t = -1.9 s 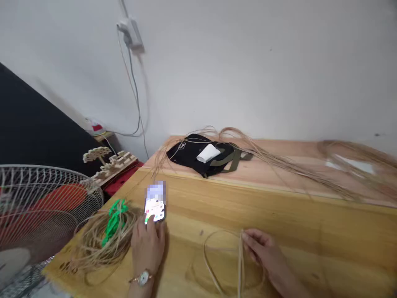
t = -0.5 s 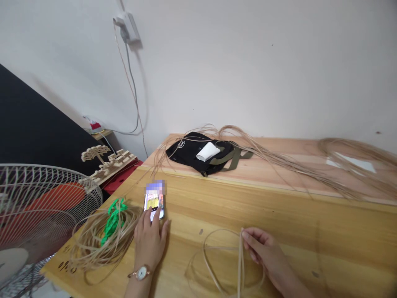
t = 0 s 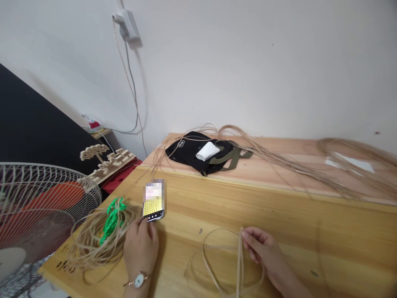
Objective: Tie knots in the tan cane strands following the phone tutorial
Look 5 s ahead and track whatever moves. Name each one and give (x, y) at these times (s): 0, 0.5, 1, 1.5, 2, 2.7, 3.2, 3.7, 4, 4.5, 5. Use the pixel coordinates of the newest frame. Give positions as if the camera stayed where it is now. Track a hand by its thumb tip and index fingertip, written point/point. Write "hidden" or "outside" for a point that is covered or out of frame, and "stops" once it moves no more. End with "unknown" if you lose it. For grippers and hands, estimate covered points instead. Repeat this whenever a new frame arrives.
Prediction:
left hand: (151, 223)/(149, 218) (148, 227)/(145, 221) (154, 224)/(152, 215) (152, 220)/(146, 212) (155, 222)/(152, 211) (155, 220)/(147, 211) (153, 226)/(149, 215) (156, 235)/(156, 228) (157, 236)/(159, 230) (158, 235)/(159, 229) (153, 229)/(151, 218)

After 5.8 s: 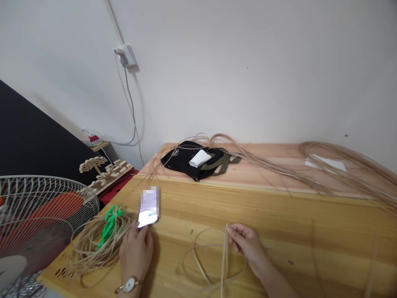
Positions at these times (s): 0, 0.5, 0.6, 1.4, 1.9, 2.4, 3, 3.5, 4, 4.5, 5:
left hand: (147, 232)/(147, 227) (147, 232)/(148, 227) (147, 232)/(148, 226) (148, 232)/(148, 227) (147, 233)/(148, 226) (149, 225)/(144, 215) (154, 215)/(145, 201) (149, 231)/(148, 224) (149, 232)/(149, 226) (149, 233)/(148, 227) (197, 242)/(203, 236)
right hand: (227, 227)/(228, 235) (227, 226)/(228, 235) (227, 227)/(227, 234) (227, 227)/(228, 235) (227, 227)/(228, 236) (227, 226)/(229, 235) (227, 226)/(228, 235) (227, 226)/(229, 236) (227, 226)/(229, 235) (227, 226)/(229, 236) (220, 234)/(221, 241)

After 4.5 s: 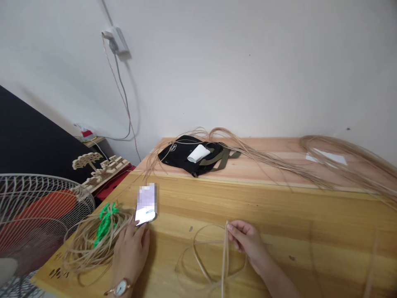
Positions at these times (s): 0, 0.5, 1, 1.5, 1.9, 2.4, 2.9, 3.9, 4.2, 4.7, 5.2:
looped tan cane strands with a knot: (226, 252) (220, 258) (222, 274) (222, 281) (218, 284) (217, 283) (224, 267) (226, 260) stops
left hand: (147, 231)/(145, 225) (197, 241)/(202, 234) (221, 248)/(225, 244) (222, 256)/(226, 254) (221, 256)/(223, 270) (220, 256)/(223, 270) (153, 241)/(146, 232) (156, 228)/(149, 217) (154, 226)/(148, 216) (158, 222)/(150, 212) (154, 224)/(145, 215)
right hand: (227, 223)/(229, 233) (220, 232)/(221, 238) (223, 247)/(223, 253) (223, 252)/(224, 262) (222, 254)/(222, 260) (220, 255)/(222, 262) (225, 235)/(225, 244) (228, 232)/(229, 240) stops

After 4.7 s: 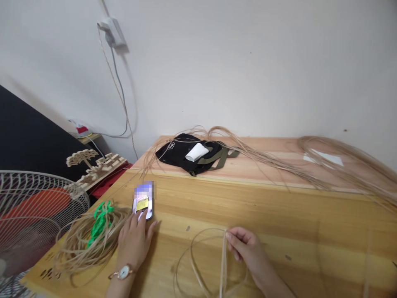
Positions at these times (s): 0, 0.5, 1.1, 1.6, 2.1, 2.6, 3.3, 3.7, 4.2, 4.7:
left hand: (154, 222)/(147, 211) (151, 223)/(141, 215) (149, 228)/(142, 219) (152, 224)/(149, 213) (155, 224)/(153, 213) (159, 224)/(156, 213) (157, 217)/(148, 209) (157, 217)/(149, 210) (163, 220)/(158, 207) (149, 217)/(145, 209)

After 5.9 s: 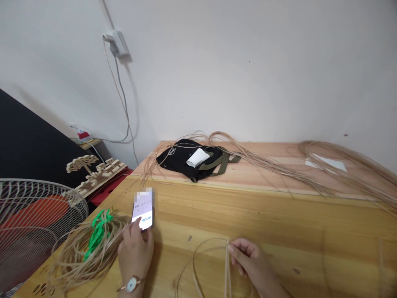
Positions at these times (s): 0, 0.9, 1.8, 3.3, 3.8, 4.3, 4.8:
looped tan cane strands with a knot: (227, 266) (227, 266) (227, 267) (227, 267) (228, 271) outside outside
left hand: (147, 227)/(142, 218) (148, 225)/(137, 214) (148, 226)/(132, 213) (151, 227)/(136, 215) (149, 228)/(150, 220) (240, 283)/(244, 297) outside
right hand: (228, 244)/(230, 253) (228, 244)/(229, 253) (228, 244)/(229, 254) (228, 243)/(229, 252) (229, 244)/(229, 252) (247, 290)/outside outside

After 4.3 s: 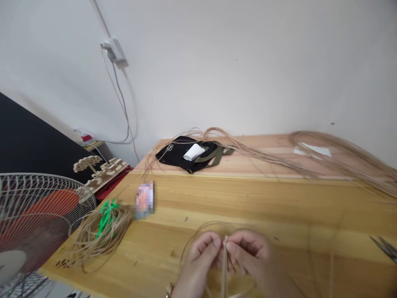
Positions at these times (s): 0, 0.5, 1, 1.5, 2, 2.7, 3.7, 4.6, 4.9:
looped tan cane strands with a knot: (225, 261) outside outside (224, 245) (231, 236) stops
left hand: (221, 239)/(225, 250) (242, 288)/outside (234, 290)/outside (160, 225)/(158, 217) (159, 219)/(151, 208) (157, 220)/(150, 210) (155, 211)/(146, 203) (156, 211)/(148, 202) (163, 221)/(160, 209)
right hand: (225, 243)/(227, 254) (251, 297)/outside (240, 294)/outside (225, 229)/(227, 239) (230, 223)/(233, 236) stops

